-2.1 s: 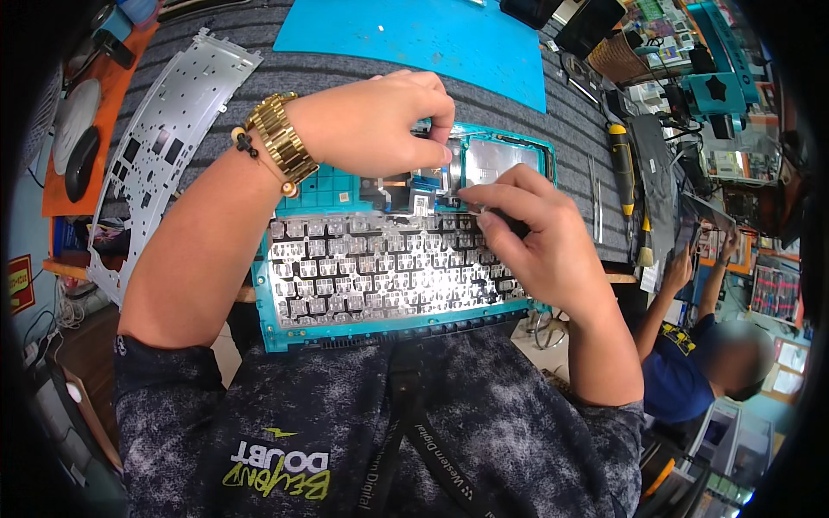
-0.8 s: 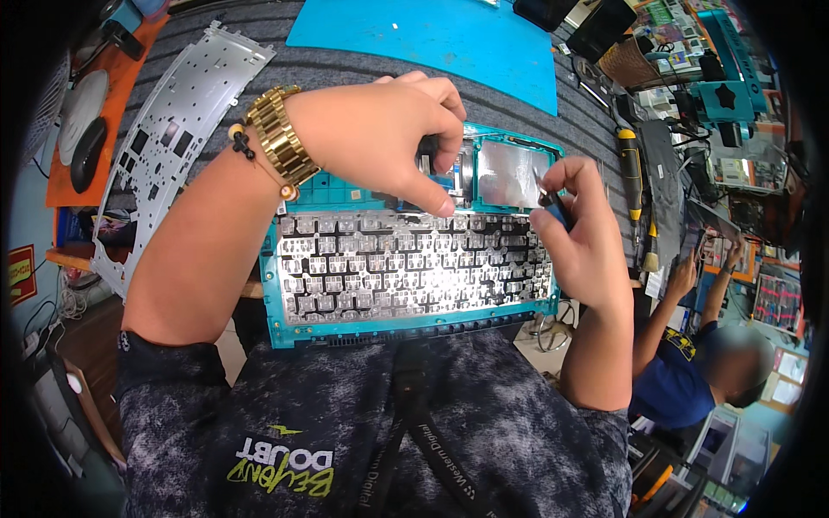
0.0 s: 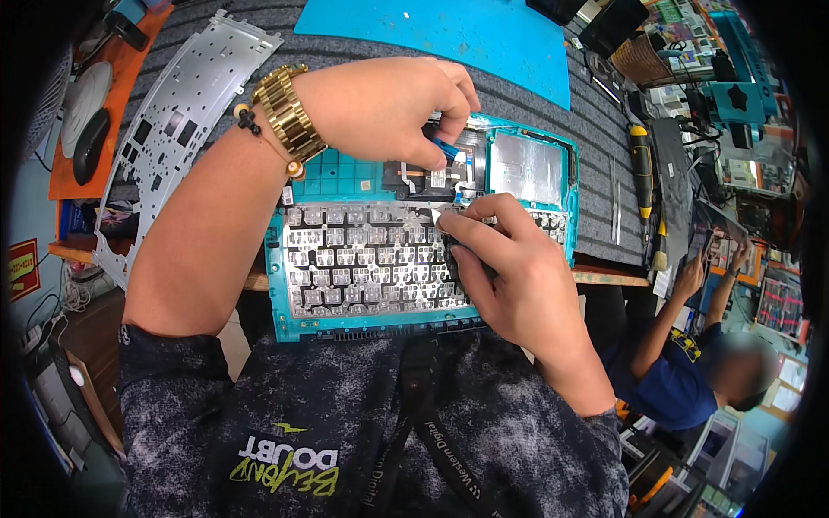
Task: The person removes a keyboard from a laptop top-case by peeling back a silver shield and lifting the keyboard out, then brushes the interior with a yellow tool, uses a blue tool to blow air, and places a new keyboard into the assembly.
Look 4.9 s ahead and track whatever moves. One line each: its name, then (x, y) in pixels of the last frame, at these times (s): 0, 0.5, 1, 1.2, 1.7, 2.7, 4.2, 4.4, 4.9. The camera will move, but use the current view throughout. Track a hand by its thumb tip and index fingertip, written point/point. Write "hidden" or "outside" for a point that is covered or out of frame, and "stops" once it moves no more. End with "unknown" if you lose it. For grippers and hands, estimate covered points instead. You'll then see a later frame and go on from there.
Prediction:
blue and black craft knife: (484, 246) (483, 235) (488, 230) (487, 230) (484, 230) (477, 241) (573, 191) (478, 247) (449, 221)
right hand: (466, 254)/(453, 227) (463, 248)/(450, 220) (462, 249)/(446, 218) (461, 248)/(447, 218) (460, 244)/(446, 214) (455, 238)/(441, 210) (557, 189)/(565, 170) (465, 249)/(453, 214) (428, 251)/(409, 219)

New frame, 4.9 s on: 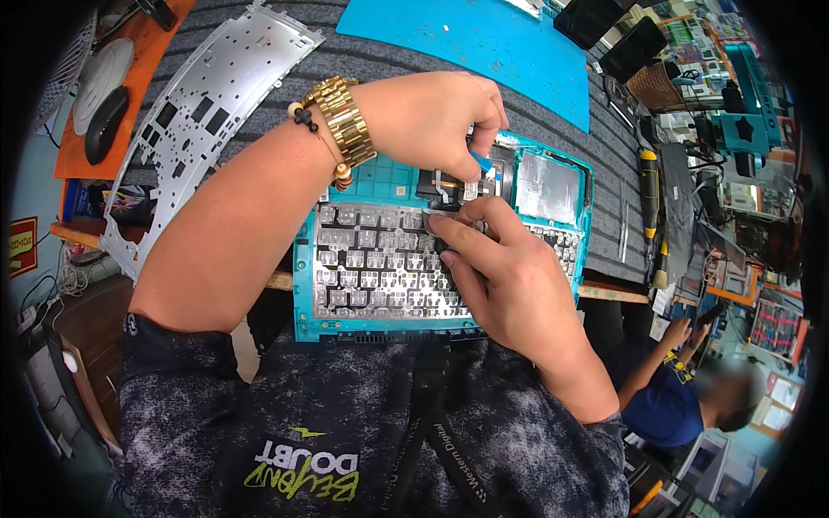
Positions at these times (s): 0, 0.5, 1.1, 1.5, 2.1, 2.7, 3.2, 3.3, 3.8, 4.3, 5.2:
teal laptop top-case with keyboard: (453, 233) (455, 231) (455, 229) (453, 229) (451, 229) (450, 230) (453, 230) (448, 226) (461, 232) (507, 244) (525, 244)
blue and black craft knife: (479, 233) (479, 236) (478, 235) (475, 241) (474, 216) (495, 252) (589, 219) (587, 217) (594, 204) (622, 212) (543, 255)
left hand: (470, 179)/(461, 152) (472, 180)/(461, 154) (474, 185)/(464, 158) (475, 182)/(465, 156) (470, 176)/(464, 153) (474, 180)/(462, 151) (478, 187)/(464, 155) (478, 171)/(466, 145) (301, 190)/(295, 160) (357, 210)/(361, 153) (449, 197)/(450, 117)
right hand: (456, 260)/(441, 228) (452, 261)/(438, 227) (449, 254)/(435, 222) (449, 249)/(438, 221) (461, 247)/(437, 217) (473, 249)/(455, 215) (586, 227)/(579, 194) (584, 223)/(576, 192) (573, 207)/(571, 194) (602, 214)/(606, 210) (512, 269)/(508, 243)

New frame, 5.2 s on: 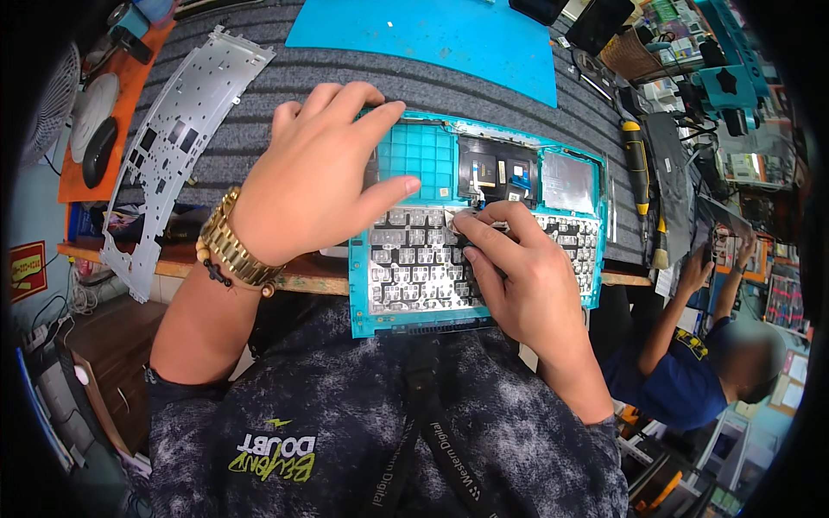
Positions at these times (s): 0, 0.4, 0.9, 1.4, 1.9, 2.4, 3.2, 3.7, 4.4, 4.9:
blue and black craft knife: (506, 236) (505, 235) (501, 233) (500, 241) (501, 232) (502, 232) (493, 235) (490, 235) (480, 245) (493, 236)
left hand: (401, 186)/(395, 108) (414, 190)/(432, 108) (404, 225)/(438, 111) (401, 225)/(437, 111) (400, 221)/(440, 112) (401, 223)/(437, 114) (395, 224)/(435, 111) stops
right hand: (475, 253)/(467, 226) (473, 250)/(464, 227) (473, 250)/(462, 222) (476, 245)/(466, 219) (471, 249)/(463, 226) (469, 245)/(461, 218) (461, 253)/(450, 226) (459, 253)/(449, 228) (459, 248)/(449, 220) (462, 250)/(452, 227)

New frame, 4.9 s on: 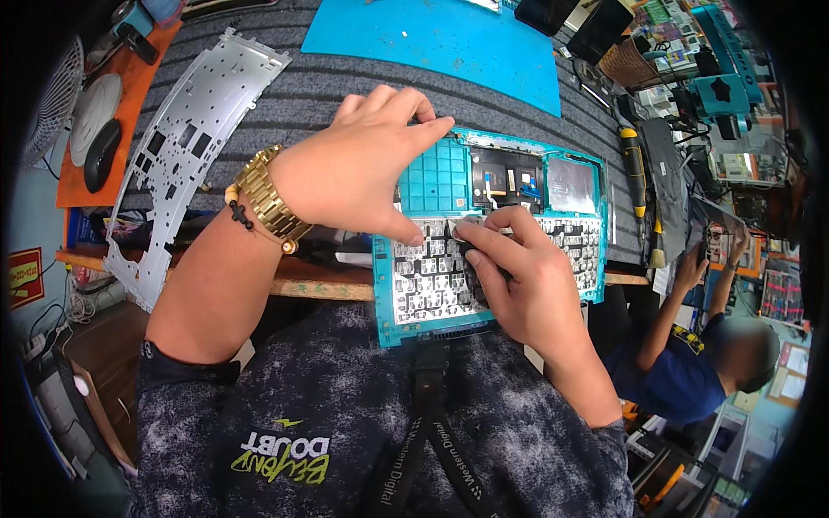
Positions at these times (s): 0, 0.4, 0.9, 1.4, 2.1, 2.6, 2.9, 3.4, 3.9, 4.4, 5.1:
blue and black craft knife: (508, 241) (508, 240) (503, 243) (478, 239) (475, 236) (473, 234) (472, 235) (472, 239) (469, 245) (460, 258) (458, 240)
left hand: (407, 232)/(448, 122) (407, 232)/(448, 122) (395, 219)/(446, 121) (388, 208)/(443, 127) (391, 185)/(430, 119) (384, 193)/(426, 120) (361, 205)/(422, 120) (371, 208)/(431, 115) (372, 215)/(427, 121) (367, 216)/(427, 123) (361, 225)/(426, 122)
right hand: (478, 255)/(470, 233) (476, 252)/(468, 230) (473, 263)/(464, 238) (450, 258)/(437, 234) unknown

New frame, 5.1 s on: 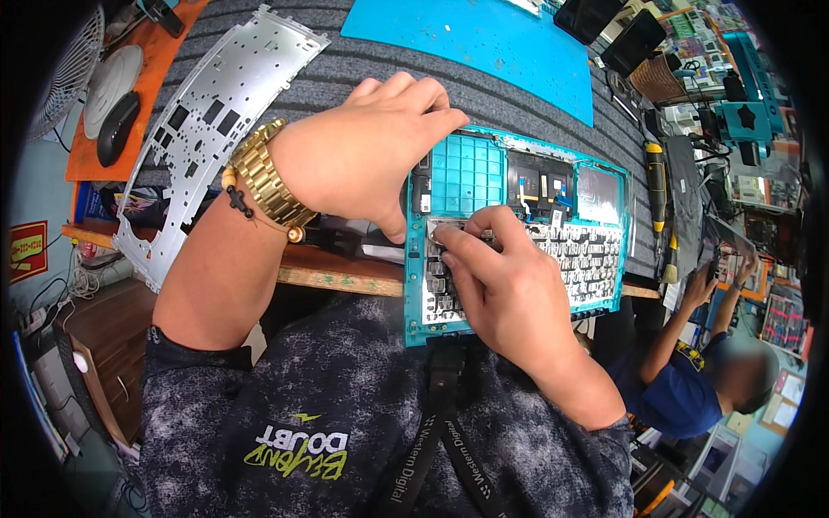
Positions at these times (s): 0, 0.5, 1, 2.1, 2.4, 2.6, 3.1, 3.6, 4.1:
blue and black craft knife: (490, 241) (487, 239) (483, 244) (487, 202) (477, 204) (493, 219) (494, 223) (493, 222) (489, 210)
right hand: (457, 260)/(449, 240) (461, 260)/(447, 233) (457, 260)/(444, 235) (476, 234)/(467, 229) (478, 238)/(462, 229) (471, 250)/(454, 235) (472, 250)/(451, 231) (475, 247)/(455, 235) (478, 242)/(463, 231)

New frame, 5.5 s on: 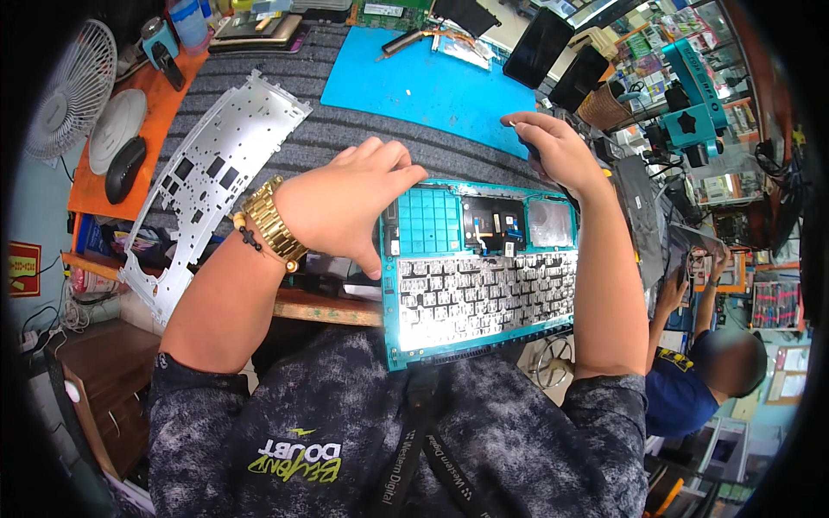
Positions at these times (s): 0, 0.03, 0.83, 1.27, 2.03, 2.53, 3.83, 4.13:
teal laptop top-case with keyboard: (487, 271) (487, 271) (486, 272) (489, 275) (486, 267) (481, 230) (462, 49) (459, 41)
blue and black craft knife: (531, 149) (531, 147) (529, 110) (606, 168) (595, 237) hidden hidden hidden
left hand: (371, 266)/(421, 176) (371, 267)/(421, 176) (370, 267)/(420, 177) (370, 269)/(421, 175) (350, 242)/(397, 205) (341, 178)/(380, 143) (334, 30)/(325, 39) (328, 27)/(322, 40)
right hand: (517, 126)/(506, 123) (518, 124)/(506, 124) (504, 118)/(516, 120) (600, 170)/(603, 152) (599, 247)/(603, 227) (584, 244)/(582, 211) (553, 118)/(546, 110) (553, 104)/(546, 93)

